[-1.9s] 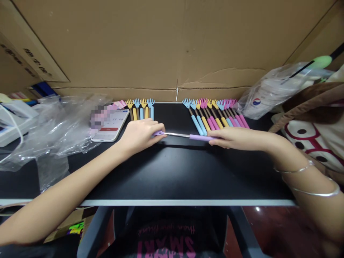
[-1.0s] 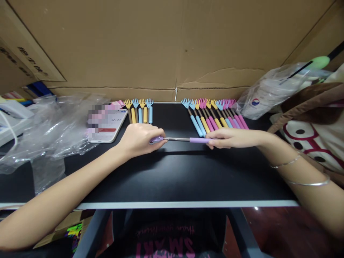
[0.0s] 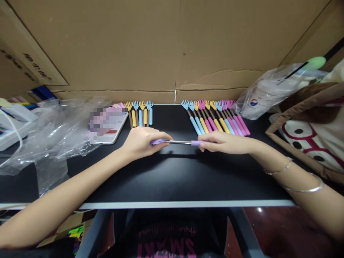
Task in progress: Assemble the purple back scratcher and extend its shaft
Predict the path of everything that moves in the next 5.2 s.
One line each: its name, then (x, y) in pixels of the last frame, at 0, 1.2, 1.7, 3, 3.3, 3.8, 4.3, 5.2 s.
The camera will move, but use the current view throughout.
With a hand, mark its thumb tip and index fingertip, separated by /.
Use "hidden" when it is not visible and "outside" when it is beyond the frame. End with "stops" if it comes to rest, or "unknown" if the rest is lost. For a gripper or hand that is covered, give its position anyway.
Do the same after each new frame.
purple telescopic back scratcher: (188, 143) (186, 136) (186, 138) stops
right hand: (199, 147)/(203, 154) (195, 139)/(198, 136) (193, 140)/(197, 136) (192, 144)/(192, 143) (192, 144)/(194, 141) stops

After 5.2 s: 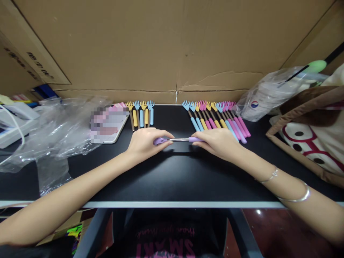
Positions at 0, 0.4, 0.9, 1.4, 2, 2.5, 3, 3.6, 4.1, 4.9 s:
purple telescopic back scratcher: (188, 140) (188, 140) (188, 142) (189, 140) (190, 140) (188, 132) (186, 134) (185, 136) (185, 138) (185, 139)
right hand: (193, 143)/(195, 140) (193, 144)/(193, 142) (193, 145)/(194, 145) (194, 143)/(194, 140) (196, 142)/(195, 139) (206, 130)/(203, 130) (200, 133)/(198, 133) (200, 133)/(197, 136) (197, 133)/(199, 136) (194, 144)/(190, 139)

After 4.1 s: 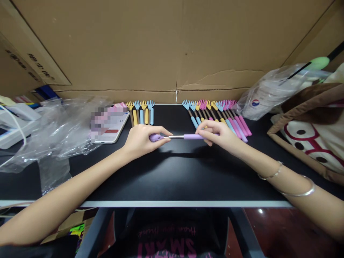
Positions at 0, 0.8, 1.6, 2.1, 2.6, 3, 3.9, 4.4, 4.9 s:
purple telescopic back scratcher: (185, 137) (185, 139) (186, 140) (187, 141) (187, 140) (187, 141) (186, 145) (182, 132) (182, 136)
right hand: (198, 132)/(199, 135) (195, 144)/(191, 138) (192, 142)/(192, 136) (192, 144)/(196, 140) (191, 144)/(195, 140) (191, 145)/(195, 140) (189, 147)/(190, 150) (201, 134)/(202, 132) (198, 138)/(197, 141)

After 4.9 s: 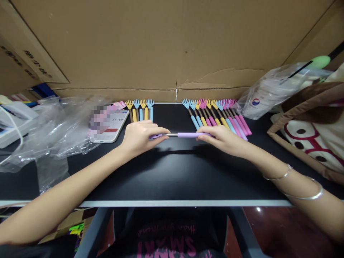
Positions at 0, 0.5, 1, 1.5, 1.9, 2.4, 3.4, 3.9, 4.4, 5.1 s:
purple telescopic back scratcher: (182, 135) (182, 139) (182, 142) (185, 138) (185, 140) (185, 141) (185, 142) (186, 140) (188, 137) (188, 138)
left hand: (168, 136)/(167, 133) (169, 139)/(170, 135) (170, 142)/(171, 138) (173, 142)/(173, 138) (172, 142)/(171, 140) (172, 141)/(170, 139) (173, 142)/(172, 139) (173, 141)/(172, 138) (167, 139)/(172, 135) (164, 144)/(163, 136)
right hand: (198, 137)/(197, 141) (199, 141)/(200, 150) (196, 144)/(198, 152) (198, 138)/(199, 136) (196, 142)/(198, 140) (193, 145)/(193, 144) (193, 147)/(195, 147) (193, 145)/(196, 141) (198, 140)/(200, 137) (202, 141)/(202, 139)

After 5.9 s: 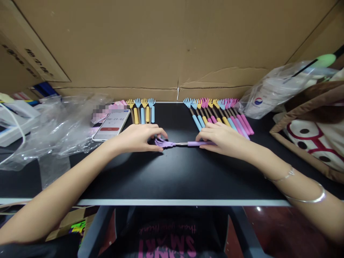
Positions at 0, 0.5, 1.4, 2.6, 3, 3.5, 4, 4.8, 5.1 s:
purple telescopic back scratcher: (189, 144) (189, 145) (188, 143) (189, 144) (189, 143) (189, 144) (189, 143) (187, 136) (188, 132)
left hand: (164, 150)/(165, 138) (164, 146)/(164, 139) (164, 139)/(164, 139) (164, 139)/(165, 139) (165, 139)/(165, 139) (164, 139)/(165, 139) (165, 139)/(165, 139) (169, 139)/(170, 136) (168, 133)/(170, 130)
right hand: (200, 145)/(200, 143) (199, 146)/(198, 145) (198, 144)/(196, 142) (200, 144)/(197, 143) (201, 144)/(197, 142) (200, 144)/(197, 143) (199, 143)/(197, 143) (199, 137)/(195, 134) (200, 133)/(196, 129)

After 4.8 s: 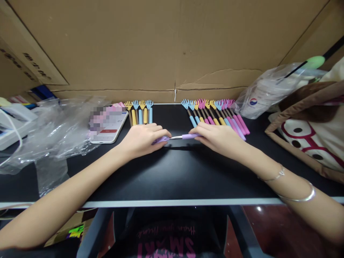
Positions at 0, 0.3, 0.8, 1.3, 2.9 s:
purple telescopic back scratcher: (184, 136) (185, 132) (186, 135) (186, 138) (182, 121)
left hand: (166, 140)/(167, 137) (166, 134)/(168, 131) (168, 136)/(170, 133) (170, 141)/(173, 137) (140, 124)/(143, 125)
right hand: (196, 137)/(193, 135) (197, 133)/(193, 129) (192, 138)/(191, 133) (191, 141)/(184, 136) (219, 119)/(216, 120)

